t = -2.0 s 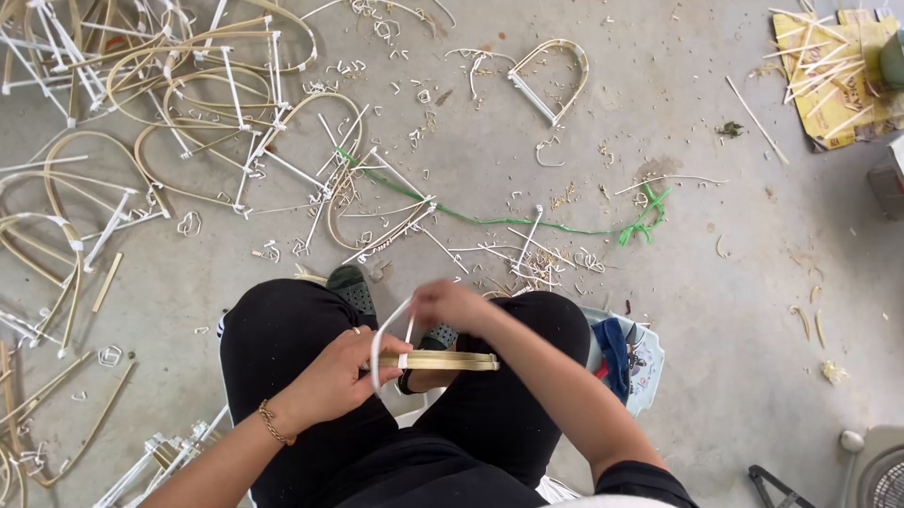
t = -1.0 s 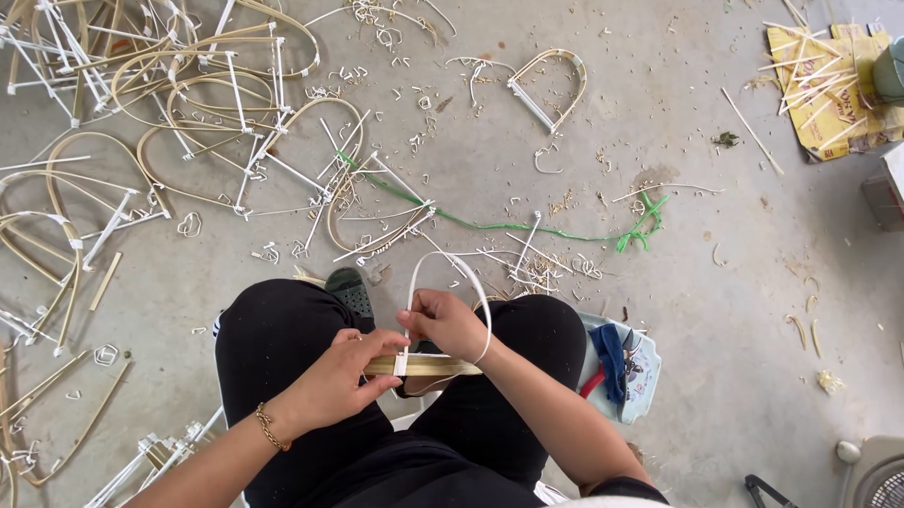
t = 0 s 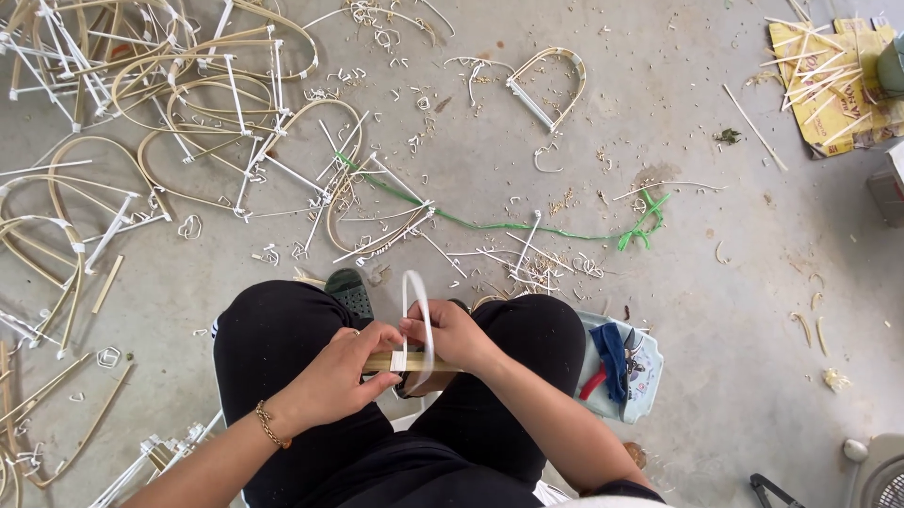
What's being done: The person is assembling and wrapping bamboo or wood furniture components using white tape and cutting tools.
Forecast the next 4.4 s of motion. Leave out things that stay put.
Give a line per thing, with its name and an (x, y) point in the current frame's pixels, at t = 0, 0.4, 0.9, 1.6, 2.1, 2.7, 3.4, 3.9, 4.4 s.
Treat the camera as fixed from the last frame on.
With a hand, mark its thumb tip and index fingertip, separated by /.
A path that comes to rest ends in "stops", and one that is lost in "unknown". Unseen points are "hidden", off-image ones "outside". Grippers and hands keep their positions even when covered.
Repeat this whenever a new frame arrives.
thick U-shaped bamboo frame with white wraps: (417, 363) (434, 358) (457, 274) (450, 265) (491, 290) (481, 284) (465, 299) (429, 245) (474, 255)
long white binding strip: (415, 289) (395, 299) (398, 313) (462, 215) (471, 252) (458, 258) (447, 252) (380, 206) (441, 350)
left hand: (397, 383)/(397, 348) (378, 349)/(411, 327) (381, 295)/(394, 288) (382, 296)/(410, 315) (396, 304)/(418, 326) (402, 303)/(419, 328) (407, 313)/(422, 326) (404, 289)/(416, 292) (408, 287)/(423, 291)
right hand: (406, 322)/(411, 334) (424, 295)/(422, 305) (418, 284)/(412, 283) (466, 275)/(459, 272) (428, 293)/(427, 286) (429, 293)/(438, 277) (427, 350)/(410, 336) (441, 328)/(415, 313) (494, 419)/(495, 419)

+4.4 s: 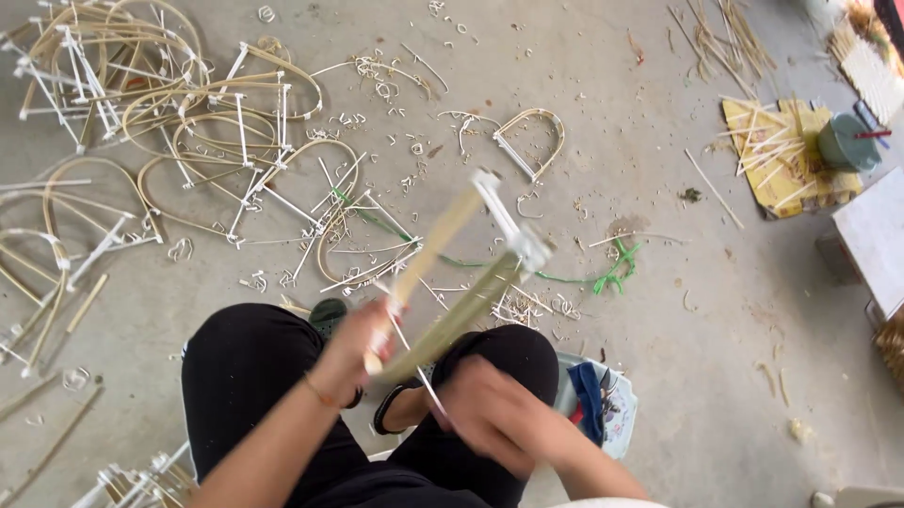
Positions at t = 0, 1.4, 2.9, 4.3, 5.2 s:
thick U-shaped bamboo frame with white wraps: (452, 279) (403, 288) (469, 248) (445, 327) (392, 375)
long white binding strip: (417, 364) (382, 411) (432, 406) (415, 275) (415, 275)
left hand: (387, 308)/(401, 313) (427, 296)/(432, 313) (466, 305)/(469, 304) (370, 264)/(379, 242) (364, 274)/(370, 265)
right hand: (466, 434)/(467, 433) (537, 418)/(528, 396) (478, 374)/(479, 372) (506, 333)/(510, 295) (491, 401)/(487, 360)

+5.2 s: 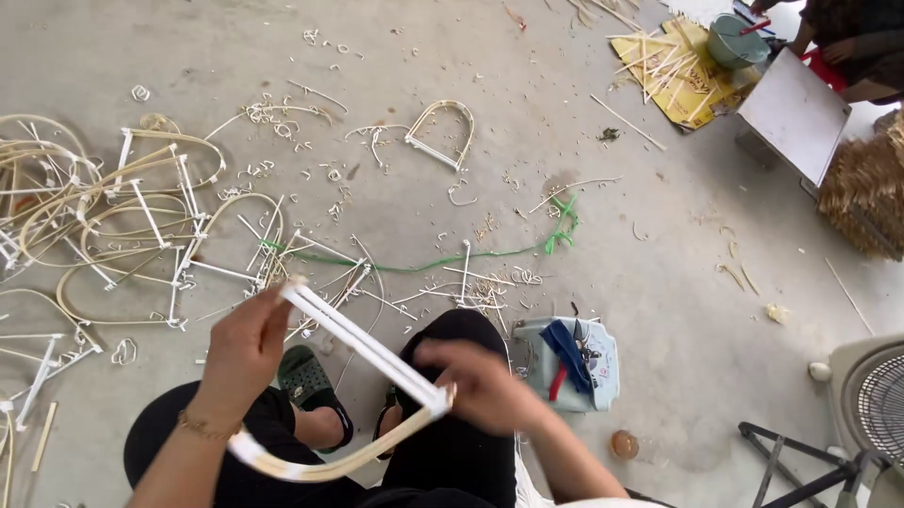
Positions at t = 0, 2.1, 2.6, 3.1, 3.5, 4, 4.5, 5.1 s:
thick U-shaped bamboo frame with white wraps: (339, 388) hidden hidden (320, 346) (331, 361) (402, 392) (398, 387) (393, 389)
red-handled pruning shears: (572, 358) (572, 358) (572, 358) (572, 358) (538, 304) (429, 326) (391, 326) (399, 322)
blue cloth: (566, 356) (566, 356) (562, 327) (581, 334) stops
right hand: (441, 379)/(428, 341) (476, 359)/(488, 355) (575, 328)/(579, 328) (532, 344)/(575, 345) (534, 351)/(542, 348) (463, 426)/(440, 364) (458, 416)/(433, 358) (438, 378)/(432, 358)

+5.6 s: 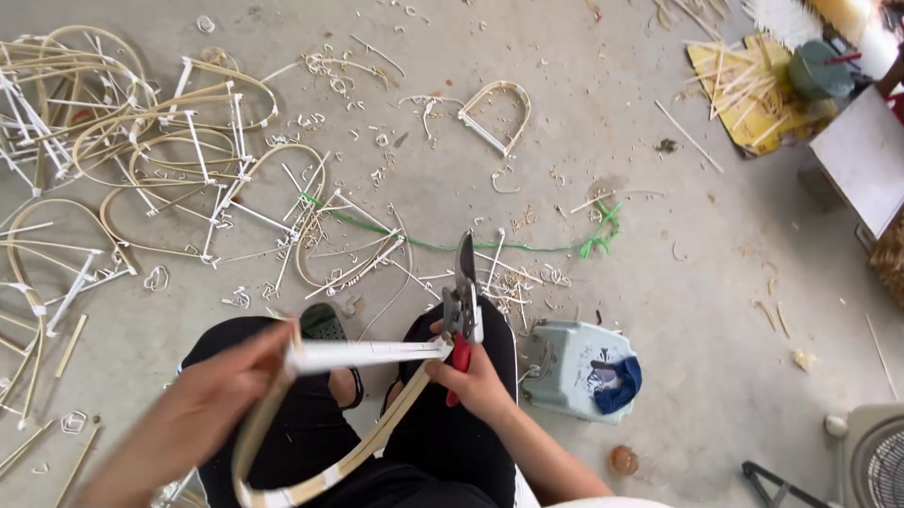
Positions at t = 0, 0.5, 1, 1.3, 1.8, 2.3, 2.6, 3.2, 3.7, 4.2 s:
thick U-shaped bamboo frame with white wraps: (339, 409) (417, 450) (382, 437) (402, 441) (388, 438) (399, 439) (388, 435) (374, 336) (381, 321) (362, 378)
red-handled pruning shears: (463, 317) (468, 350) (477, 383) (462, 407) (465, 405) (460, 400) (455, 389) (579, 381) (561, 379) (561, 379)
left hand: (257, 358)/(288, 330) (422, 395)/(435, 380) (396, 376)/(400, 387) (399, 376)/(396, 384) (398, 375)/(419, 360) (407, 382)/(424, 367) (403, 377)/(422, 357) (334, 258)/(338, 239) (308, 236)/(314, 218) (263, 303)/(294, 307)
right hand: (427, 368)/(432, 332) (453, 412)/(450, 358) (482, 436)/(477, 404) (478, 444)/(472, 410) (484, 472)/(463, 382) (476, 459)/(459, 377) (468, 422)/(459, 388) (561, 407)/(566, 404) (515, 358)/(505, 328) (434, 360)/(421, 393)

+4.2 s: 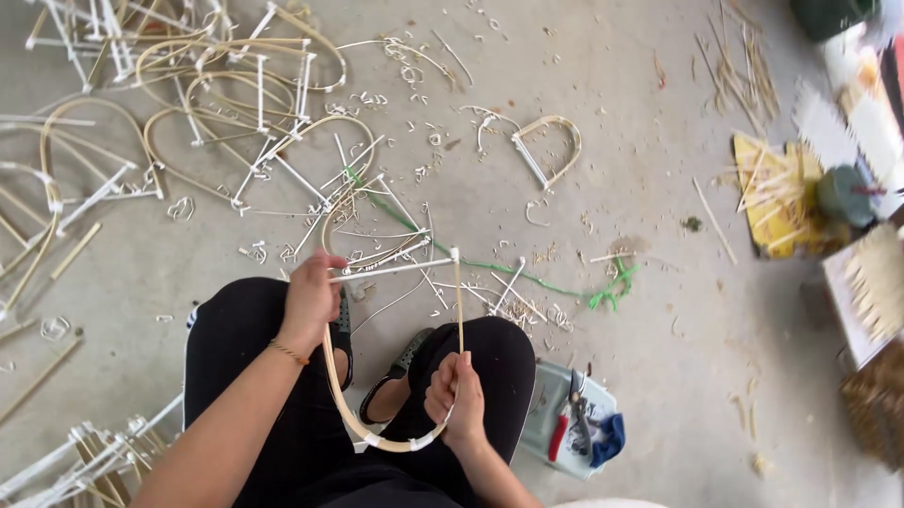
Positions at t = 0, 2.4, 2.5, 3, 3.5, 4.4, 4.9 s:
thin U-shaped bamboo frame with white crossbar: (374, 230) (374, 230) (363, 236) (399, 252) (506, 273) (478, 332) (480, 333)
thin U-shaped bamboo frame with white crossbar: (325, 162) (325, 162) (325, 162) (325, 162) (331, 190) (466, 320) (469, 327)
left hand: (318, 255)/(344, 267) (334, 275)/(318, 282) (328, 275)/(319, 275) (348, 215)/(357, 197) (334, 233)/(335, 228) (389, 334)/(399, 330) (392, 335)/(412, 334)
right hand: (472, 355)/(450, 383) (598, 428)/(603, 422) (596, 425)/(600, 419) (447, 266)/(451, 254) (547, 314)/(550, 304) (523, 362)/(523, 345) (520, 371)/(531, 356)

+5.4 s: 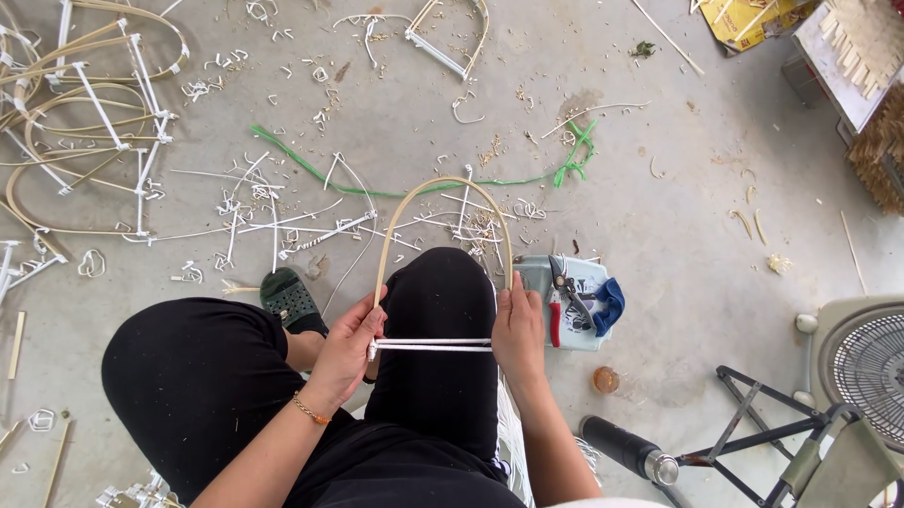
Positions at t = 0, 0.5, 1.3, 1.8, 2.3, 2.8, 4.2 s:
thin U-shaped bamboo frame with white crossbar: (444, 265) (445, 265) (569, 270) (460, 278) (454, 266) stops
left hand: (379, 313)/(388, 291) (380, 310)/(388, 288) (362, 304)/(379, 291) (365, 301)/(385, 290) (374, 301)/(397, 292) (382, 302)/(400, 289) (387, 308)/(397, 289)
right hand: (505, 293)/(515, 271) (507, 296)/(517, 274) (613, 324)/(616, 286) (464, 317)/(473, 287) (522, 292)/(520, 282) (516, 294)/(519, 277) (517, 289)/(521, 270)

